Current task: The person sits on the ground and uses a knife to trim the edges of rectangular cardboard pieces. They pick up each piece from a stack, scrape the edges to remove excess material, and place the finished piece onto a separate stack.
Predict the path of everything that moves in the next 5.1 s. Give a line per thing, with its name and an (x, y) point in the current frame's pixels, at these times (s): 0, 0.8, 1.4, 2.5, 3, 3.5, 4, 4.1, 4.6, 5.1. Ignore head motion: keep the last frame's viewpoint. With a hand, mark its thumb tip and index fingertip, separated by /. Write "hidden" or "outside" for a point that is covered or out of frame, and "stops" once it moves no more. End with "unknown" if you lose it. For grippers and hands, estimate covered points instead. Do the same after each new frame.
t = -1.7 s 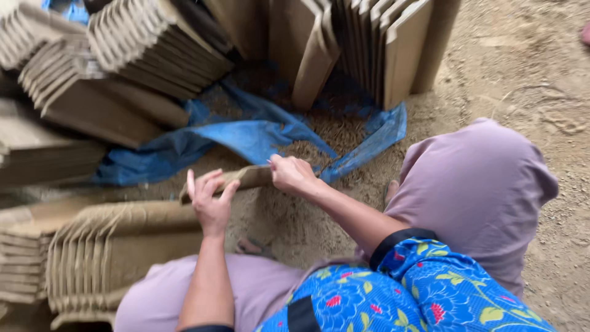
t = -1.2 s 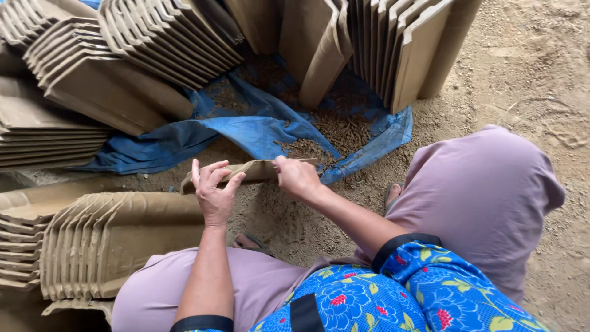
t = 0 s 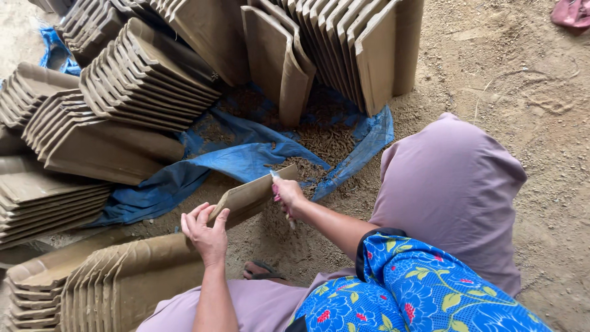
brown clay roof tile: (247, 198) (247, 200) (252, 217) (267, 167) (259, 184) (260, 183) (255, 183) (257, 178) (267, 171) (257, 188)
knife with pink wrapped handle: (279, 192) (315, 185) (313, 189) (294, 192) (284, 161) (322, 145) (265, 177) (254, 184) (220, 205) (328, 151)
left hand: (228, 209)/(215, 208) (239, 211)/(227, 207) (190, 206)/(203, 211) (245, 211)/(245, 197) (235, 215)/(234, 196) (234, 218)/(235, 199) (242, 215)/(241, 198) (242, 214)/(241, 199) (238, 209)/(239, 205) (234, 206)/(228, 198)
right hand: (275, 178)/(273, 191) (284, 188)/(285, 189) (304, 207)/(313, 199) (247, 190)/(246, 187) (289, 162)/(286, 161) (320, 145)/(327, 148) (262, 165)/(265, 186) (250, 180)/(252, 197) (220, 212)/(229, 209) (298, 152)/(300, 151)

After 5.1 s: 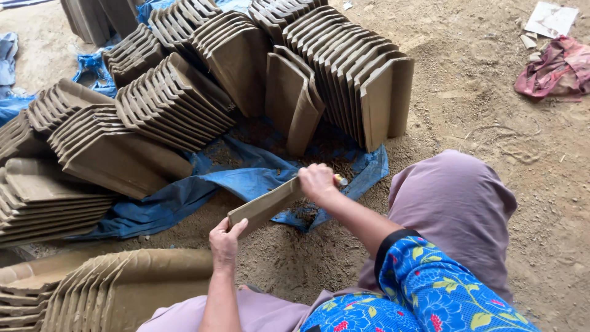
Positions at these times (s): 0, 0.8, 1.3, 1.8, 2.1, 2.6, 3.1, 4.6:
brown clay roof tile: (267, 205) (256, 208) (246, 211) (250, 211) (247, 214) (256, 213) (267, 209) (273, 190)
knife with pink wrapped handle: (332, 179) (307, 175) (292, 176) (310, 179) (295, 179) (238, 207) (255, 196) (294, 157)
left hand: (245, 220)/(240, 213) (219, 221)/(205, 224) (213, 224)/(209, 222) (209, 225)/(204, 223) (193, 223)/(200, 227) (234, 223)/(236, 222) (259, 211)/(250, 196) (268, 195)/(263, 188)
right hand: (305, 177)/(307, 178) (312, 183)/(309, 180) (293, 184)/(289, 183) (307, 184)/(310, 181) (289, 187)/(295, 183) (238, 202)/(246, 204) (246, 195)/(251, 199) (296, 159)/(293, 159)

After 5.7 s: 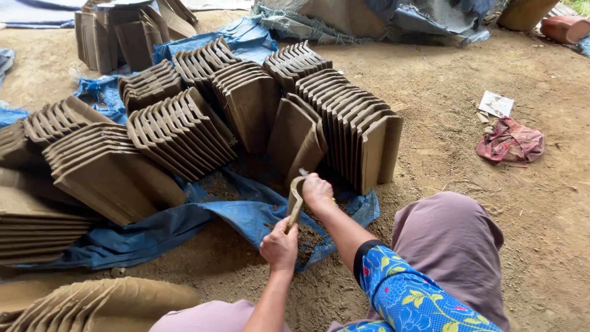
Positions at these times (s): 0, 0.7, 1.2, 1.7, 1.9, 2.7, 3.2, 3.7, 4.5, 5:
brown clay roof tile: (294, 205) (287, 224) (289, 226) (289, 224) (288, 228) (291, 222) (288, 227) (284, 222) (263, 225) (269, 217)
knife with pink wrapped handle: (305, 175) (300, 190) (302, 205) (293, 224) (292, 218) (291, 231) (305, 187) (304, 180) (295, 205) (303, 186)
left hand: (295, 225)/(289, 217) (277, 222)/(278, 217) (283, 223)/(282, 219) (279, 223)/(276, 222) (282, 223)/(279, 222) (287, 233)/(275, 212) (280, 233)/(275, 218) (275, 227)/(270, 214) (255, 250)/(244, 242) (237, 219)/(234, 218)
right hand: (312, 179)/(314, 182) (296, 190)/(304, 202) (299, 205)/(307, 220) (287, 222)/(299, 233) (290, 218)/(297, 230) (290, 228)/(300, 236) (303, 185)/(300, 196) (304, 180)/(302, 189) (289, 211)/(293, 208) (297, 198)/(295, 193)

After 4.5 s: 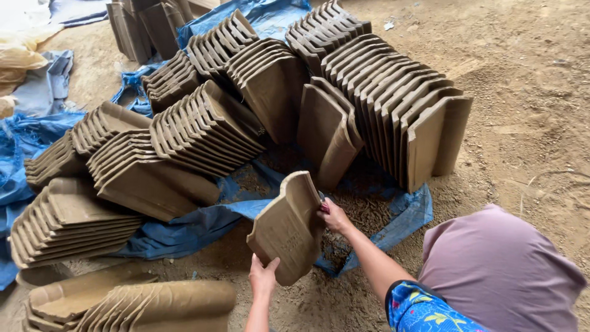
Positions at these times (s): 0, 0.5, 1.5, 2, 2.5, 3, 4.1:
brown clay roof tile: (288, 229) (288, 229) (225, 166) stops
knife with pink wrapped handle: (324, 205) (326, 193) (269, 148) (260, 173) (289, 237) (294, 232) (262, 248)
torn blue tarp: (240, 211) (240, 211) (240, 211) (240, 211) (234, 216) (252, 212) (235, 228)
left hand: (277, 259)/(267, 249) (253, 232)/(253, 228) (177, 168)/(194, 176) (164, 177)/(171, 190) (114, 207)/(110, 200) (123, 230)/(126, 217) (221, 272)/(225, 274)
right hand: (317, 213)/(321, 209) (319, 209)/(317, 201) (254, 136)/(263, 142) (263, 169)/(254, 167) (264, 252)/(259, 248) (268, 236)/(268, 230) (268, 256)/(252, 250)

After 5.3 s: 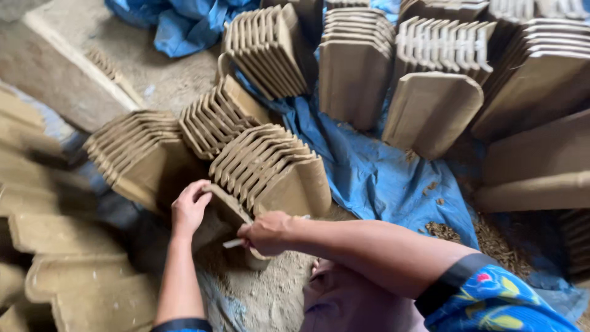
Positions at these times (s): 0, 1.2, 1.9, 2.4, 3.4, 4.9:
knife with pink wrapped handle: (244, 242) outside (543, 217) (518, 234) (576, 253) (491, 233)
brown clay roof tile: (230, 221) outside outside outside outside outside
left hand: (210, 195)/(208, 180) (475, 159)/(494, 144) (489, 220)/(499, 201) (510, 236)/(519, 216) (536, 263)/(546, 245) (487, 229)/(500, 213)
right hand: (248, 241)/(251, 242) outside (541, 223)/(541, 222) (523, 243)/(525, 243) (580, 262)/(571, 266) (487, 230)/(488, 256)

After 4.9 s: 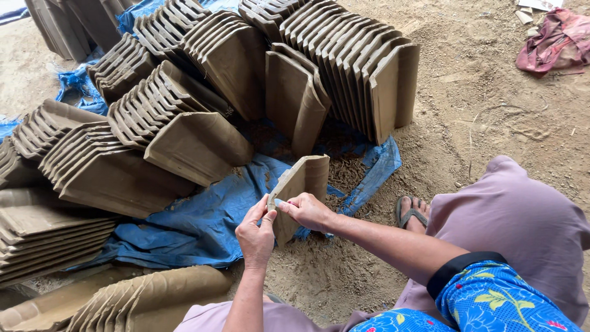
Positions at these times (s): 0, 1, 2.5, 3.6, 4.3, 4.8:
knife with pink wrapped handle: (284, 205) (285, 188) (311, 201) (369, 200) (324, 187) (371, 196)
brown clay roof tile: (301, 192) (297, 188) (299, 217) (307, 219) (299, 213) (311, 212)
left hand: (274, 210)/(267, 194) (273, 197)/(267, 184) (303, 200)/(290, 197) (306, 209)/(293, 204) (296, 201)/(294, 195) (319, 200)/(300, 197)
right hand: (280, 205)/(298, 220) (289, 189)/(294, 188) (319, 207)/(319, 208) (342, 190)/(342, 196) (333, 190)/(330, 191) (343, 189)/(343, 192)

